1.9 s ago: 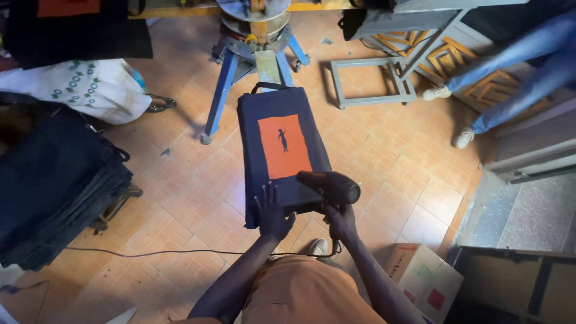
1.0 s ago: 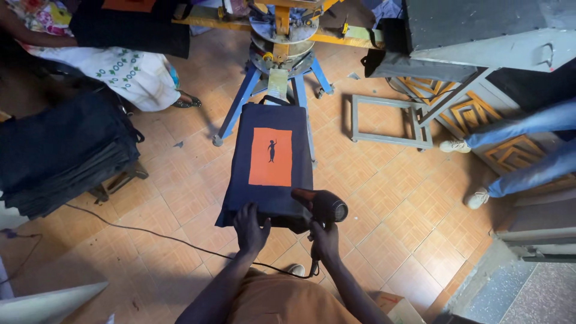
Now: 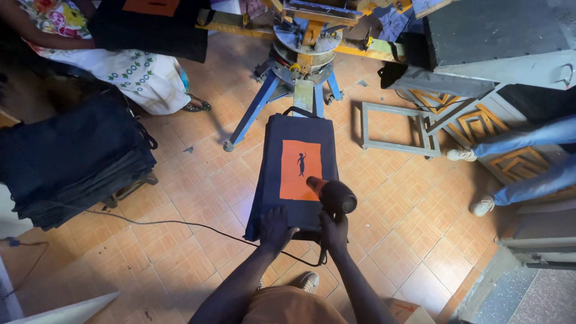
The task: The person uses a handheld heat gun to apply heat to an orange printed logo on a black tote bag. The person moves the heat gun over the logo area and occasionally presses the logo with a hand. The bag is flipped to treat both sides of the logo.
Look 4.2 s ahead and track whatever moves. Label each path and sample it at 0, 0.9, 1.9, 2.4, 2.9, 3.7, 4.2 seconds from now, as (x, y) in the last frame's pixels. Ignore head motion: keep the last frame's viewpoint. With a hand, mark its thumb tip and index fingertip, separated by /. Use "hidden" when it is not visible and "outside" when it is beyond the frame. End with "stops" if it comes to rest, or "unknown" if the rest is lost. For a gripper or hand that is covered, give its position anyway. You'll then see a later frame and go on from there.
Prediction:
black heat gun: (335, 197) (320, 215) (332, 219) (339, 226) (359, 234) (401, 227) (379, 214)
black tote bag with orange figure print: (300, 173) (276, 168) (228, 154) (193, 132) (176, 48) stops
black Solar Sister tote bag: (416, 70) (416, 70) (416, 70) (416, 70) (416, 70) (365, 168) (323, 174)
rotary screen-printing press: (306, 47) (306, 47) (309, 40) (306, 41) (312, 43) (335, 54) (327, 56)
left hand: (299, 229)/(285, 207) (274, 219)/(260, 202) (210, 190)/(197, 178) (208, 198)/(192, 181) (285, 227)/(279, 219) (368, 242)/(358, 238) (333, 243)/(320, 228)
right hand: (323, 213)/(326, 210) (311, 233)/(314, 227) (318, 235)/(318, 231) (322, 235)/(324, 238) (341, 243)/(342, 243) (388, 241)/(385, 239) (365, 229)/(367, 225)

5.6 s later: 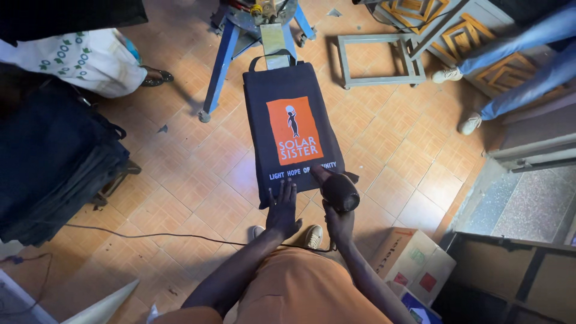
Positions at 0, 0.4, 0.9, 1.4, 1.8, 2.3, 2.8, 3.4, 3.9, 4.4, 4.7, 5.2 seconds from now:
black heat gun: (337, 191) (341, 176) (341, 152) (328, 163) (350, 153) (353, 156) (354, 158) (345, 149) (348, 171) (361, 179) (369, 178) (358, 176)
black Solar Sister tote bag: (292, 131) (320, 128) (341, 127) (342, 132) (355, 132) (359, 126) (315, 84) (256, 56) (304, 110) (348, 144) (366, 152) (388, 168)
left hand: (301, 221)/(294, 185) (306, 210)/(298, 178) (334, 178)/(314, 158) (306, 187)/(280, 176) (328, 189)/(313, 170) (324, 184)/(307, 165) (315, 167)/(301, 139) (313, 185)/(309, 158) (310, 187)/(302, 165) (306, 187)/(264, 184) (308, 191)/(274, 176) (327, 218)/(319, 186)
right hand: (326, 203)/(328, 209) (329, 192)/(333, 194) (338, 169)/(340, 167) (333, 182)/(332, 181) (344, 171)/(345, 170) (347, 172)/(349, 166) (341, 172)/(345, 170) (331, 166)/(332, 167) (337, 188)/(337, 190) (352, 195)/(353, 195) (358, 195)/(359, 198) (348, 193)/(351, 193)

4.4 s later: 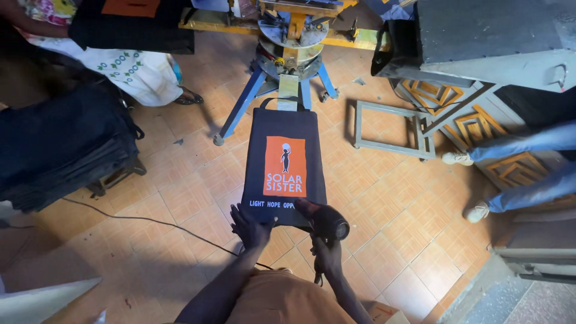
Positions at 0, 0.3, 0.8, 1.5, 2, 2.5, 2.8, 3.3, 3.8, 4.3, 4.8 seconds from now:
black heat gun: (326, 222) (332, 222) (324, 219) (325, 211) (303, 208) (307, 208) (304, 205) (305, 206) (297, 192) (312, 201) (331, 221)
black Solar Sister tote bag: (284, 167) (285, 168) (282, 165) (282, 165) (276, 161) (276, 159) (277, 161) (277, 165) (276, 165) (280, 162) (285, 164)
left hand: (277, 219)/(237, 205) (277, 223)/(246, 199) (286, 254)/(286, 219) (287, 235)/(289, 214) (270, 245)/(279, 214) (255, 238)/(262, 204) (267, 236)/(270, 210) (268, 236)/(267, 222) (266, 239)/(270, 212) (285, 226)/(282, 198) (299, 180)/(293, 159)
right hand: (313, 235)/(316, 236) (317, 235)/(319, 240) (310, 233)/(313, 234) (308, 225)/(310, 225) (287, 222)/(288, 226) (290, 218)/(292, 219) (287, 213)/(289, 216) (290, 217)/(294, 217) (286, 205)/(300, 196) (301, 217)/(303, 216) (319, 233)/(321, 233)

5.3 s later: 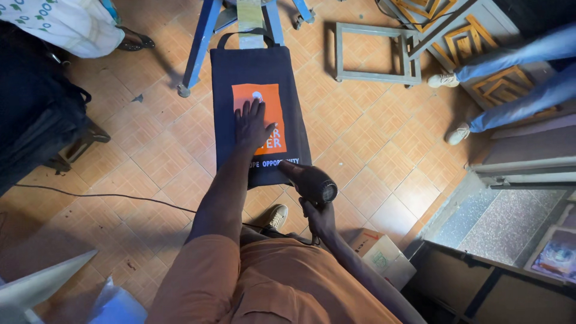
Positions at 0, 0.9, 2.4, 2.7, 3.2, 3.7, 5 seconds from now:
black heat gun: (312, 184) (304, 172) (290, 167) (280, 153) (258, 168) (270, 183) (262, 178)
black Solar Sister tote bag: (258, 117) (212, 139) (162, 134) (144, 129) (128, 126) (118, 135) (66, 147)
left hand: (275, 124)/(264, 103) (266, 168)/(240, 143) (257, 176)/(239, 149) (254, 178)/(238, 149) (247, 178)/(235, 149) (248, 180)/(229, 148) (232, 182)/(210, 155)
right hand: (302, 201)/(304, 205) (292, 190)/(294, 194) (282, 186)/(281, 192) (261, 167)/(259, 168) (243, 180)/(241, 191) (246, 188)/(247, 202) (245, 193)/(245, 203)

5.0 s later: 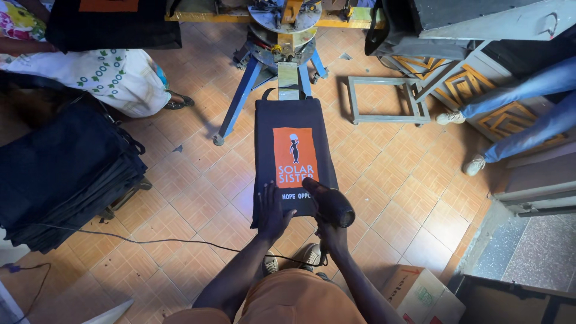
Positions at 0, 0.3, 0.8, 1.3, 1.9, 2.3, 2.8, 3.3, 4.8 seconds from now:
black heat gun: (331, 204) (324, 205) (326, 208) (326, 210) (329, 213) (332, 215) (353, 220) (333, 205) (328, 184)
black Solar Sister tote bag: (293, 158) (290, 159) (279, 161) (262, 166) (215, 146) (195, 96) stops
black Solar Sister tote bag: (400, 36) (400, 36) (400, 36) (400, 36) (400, 36) (400, 36) (400, 36) (302, 157) (302, 132)
left hand: (297, 212)/(278, 188) (293, 210)/(276, 188) (280, 209)/(265, 187) (256, 208)/(242, 183) (191, 189)/(164, 174) (283, 213)/(264, 196) (303, 212)/(288, 195) (297, 211)/(277, 190) (303, 179)/(294, 160)
right hand: (317, 218)/(318, 228) (308, 216)/(311, 230) (309, 220)/(312, 232) (311, 222)/(314, 233) (314, 226)/(317, 235) (317, 227)/(321, 237) (330, 226)/(332, 239) (320, 218)/(320, 231) (316, 196)/(317, 207)

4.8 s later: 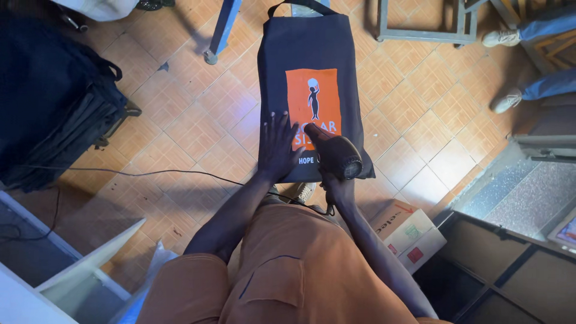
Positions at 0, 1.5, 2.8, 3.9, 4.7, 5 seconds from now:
black heat gun: (337, 155) (345, 172) (339, 182) (354, 172) (370, 195) (373, 202)
black Solar Sister tote bag: (311, 101) (377, 216) (315, 176) (328, 209) (371, 229) (363, 220)
left hand: (307, 146)/(297, 122) (313, 181)/(294, 165) (325, 199)/(320, 166) (304, 186)/(279, 161) (313, 201)/(297, 170) (319, 198)/(306, 171)
right hand: (321, 168)/(321, 180) (343, 190)/(341, 192) (332, 197)/(331, 201) (339, 188)/(339, 190) (352, 208)/(354, 214) (354, 214)/(352, 217)

